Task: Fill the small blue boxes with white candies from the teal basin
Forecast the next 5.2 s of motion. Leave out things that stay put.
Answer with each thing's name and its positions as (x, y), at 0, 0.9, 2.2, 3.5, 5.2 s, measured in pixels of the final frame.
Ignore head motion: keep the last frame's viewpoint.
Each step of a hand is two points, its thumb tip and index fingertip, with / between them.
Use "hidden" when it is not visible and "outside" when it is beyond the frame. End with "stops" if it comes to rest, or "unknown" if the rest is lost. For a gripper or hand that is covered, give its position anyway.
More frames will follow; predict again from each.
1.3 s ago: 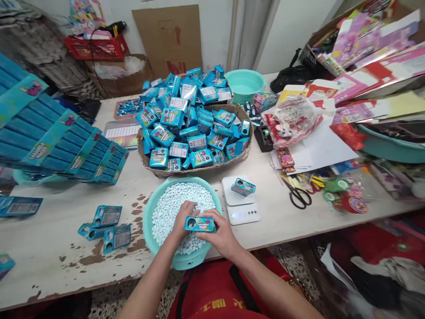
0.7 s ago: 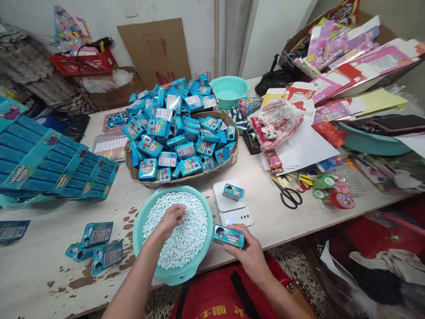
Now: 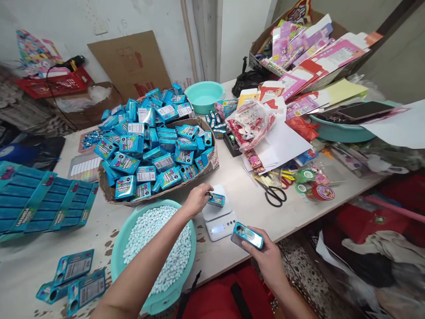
small blue candy box: (216, 199) (84, 250) (102, 245) stops
small blue candy box: (248, 236) (224, 226) (163, 259) (216, 200) (208, 207)
small blue candy box: (171, 177) (171, 177) (171, 177) (171, 175) (174, 252)
left hand: (206, 196)/(213, 191) (91, 249)/(76, 251) (120, 242)/(129, 255) (170, 186)/(166, 168) (141, 231)/(145, 236)
right hand: (244, 240)/(246, 229) (218, 231)/(224, 219) (156, 268)/(152, 254) (215, 205)/(221, 192) (167, 261)/(172, 247)

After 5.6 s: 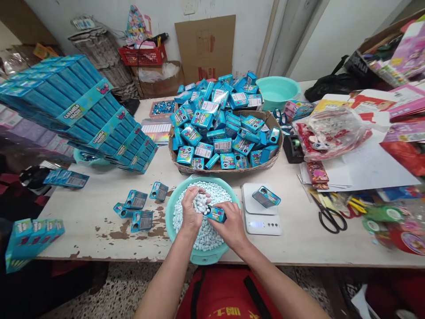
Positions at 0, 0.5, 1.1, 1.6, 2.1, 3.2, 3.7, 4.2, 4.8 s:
left hand: (199, 190)/(199, 191) (199, 184)/(201, 194) (201, 187)/(205, 195) (195, 187)/(200, 192) (202, 190)/(203, 191) (197, 194)/(198, 198) (203, 189)/(203, 194) (204, 186)/(205, 195) (206, 189)/(209, 197)

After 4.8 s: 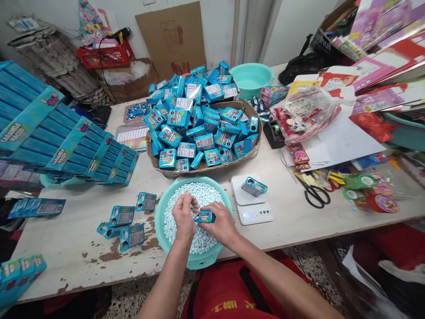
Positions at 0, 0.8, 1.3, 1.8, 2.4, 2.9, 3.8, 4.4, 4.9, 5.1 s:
small blue candy box: (254, 186) (254, 186) (254, 186) (254, 186) (254, 186) (253, 183) (135, 187) stops
small blue candy box: (205, 216) (221, 227) (277, 228) (283, 225) (297, 229) (283, 218) (253, 191) (253, 191) (251, 187) (240, 195)
left hand: (190, 193)/(194, 201) (200, 205)/(197, 206) (246, 181)/(249, 182) (248, 180)/(254, 179) (233, 182)/(230, 185) (250, 186)/(250, 187) (137, 189)/(128, 195) (202, 196)/(200, 202) (211, 200)/(210, 196) (202, 185)/(211, 185)
right hand: (200, 224)/(200, 211) (217, 236)/(221, 219) (278, 231)/(279, 221) (284, 225)/(286, 218) (297, 229)/(299, 222) (283, 219)/(285, 211) (288, 206)/(285, 204) (278, 206)/(277, 204) (251, 191)/(253, 186) (239, 199)/(239, 189)

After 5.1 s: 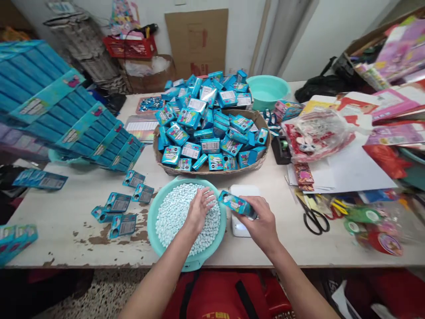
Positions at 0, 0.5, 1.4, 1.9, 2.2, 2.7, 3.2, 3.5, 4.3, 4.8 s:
small blue candy box: (236, 205) (214, 211) (222, 211) (245, 205) (251, 201) (251, 199) (251, 199) (251, 199) (215, 207) (223, 205)
left hand: (200, 188)/(209, 188) (195, 195)/(200, 195) (206, 192)/(211, 194) (204, 201)/(202, 198) (208, 183)/(209, 180) (240, 201)/(241, 203) (240, 206)/(239, 203) (239, 205)/(240, 205) (198, 189)/(204, 190) (199, 193)/(202, 197)
right hand: (235, 208)/(236, 198) (215, 215)/(213, 205) (220, 216)/(222, 207) (244, 210)/(247, 203) (249, 204)/(253, 196) (277, 228)/(277, 226) (277, 231)/(275, 230) (275, 229)/(274, 226) (223, 207)/(214, 198) (229, 210)/(227, 200)

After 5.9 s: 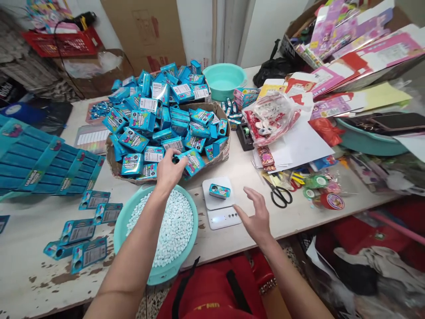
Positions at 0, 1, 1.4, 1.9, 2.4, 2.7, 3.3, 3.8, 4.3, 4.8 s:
small blue candy box: (220, 191) (197, 185) (96, 244) (101, 243) stops
small blue candy box: (191, 162) (254, 224) (238, 220) (229, 225) (212, 218) (193, 224) (170, 233) stops
left hand: (187, 157)/(182, 154) (196, 191)/(191, 180) (97, 240)/(83, 243) (127, 231)/(125, 223) (160, 211)/(155, 212) (156, 210)/(163, 208) (127, 219)/(135, 220) (128, 213)/(136, 217) (135, 210)/(139, 216) (138, 210)/(141, 217)
right hand: (236, 204)/(243, 189) (247, 225)/(248, 221) (230, 221)/(237, 216) (222, 228)/(229, 217) (203, 221)/(210, 210) (180, 233)/(187, 221) (162, 241)/(158, 231) (159, 239)/(156, 230) (160, 239)/(158, 228) (160, 239)/(159, 227)

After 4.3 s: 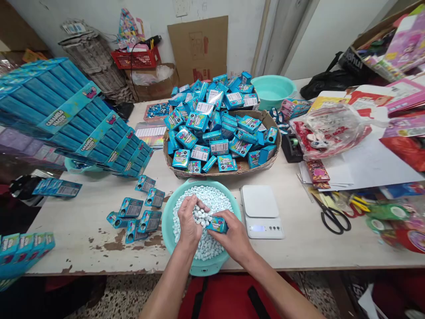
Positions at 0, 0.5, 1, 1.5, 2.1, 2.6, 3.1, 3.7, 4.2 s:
small blue candy box: (216, 225) (216, 225) (217, 224) (219, 225) (235, 228) (244, 225) (220, 228) (234, 225) (269, 195)
left hand: (197, 196)/(198, 202) (199, 196)/(200, 203) (201, 197)/(203, 203) (203, 196)/(204, 200) (208, 198)/(209, 201) (202, 202)/(202, 210) (202, 200)/(205, 211) (195, 196)/(194, 205) (210, 166)/(207, 165)
right hand: (211, 229)/(211, 218) (211, 229)/(212, 218) (211, 228)/(213, 218) (211, 230)/(214, 217) (228, 236)/(231, 220) (237, 231)/(242, 218) (214, 233)/(216, 219) (229, 233)/(232, 217) (263, 198)/(268, 192)

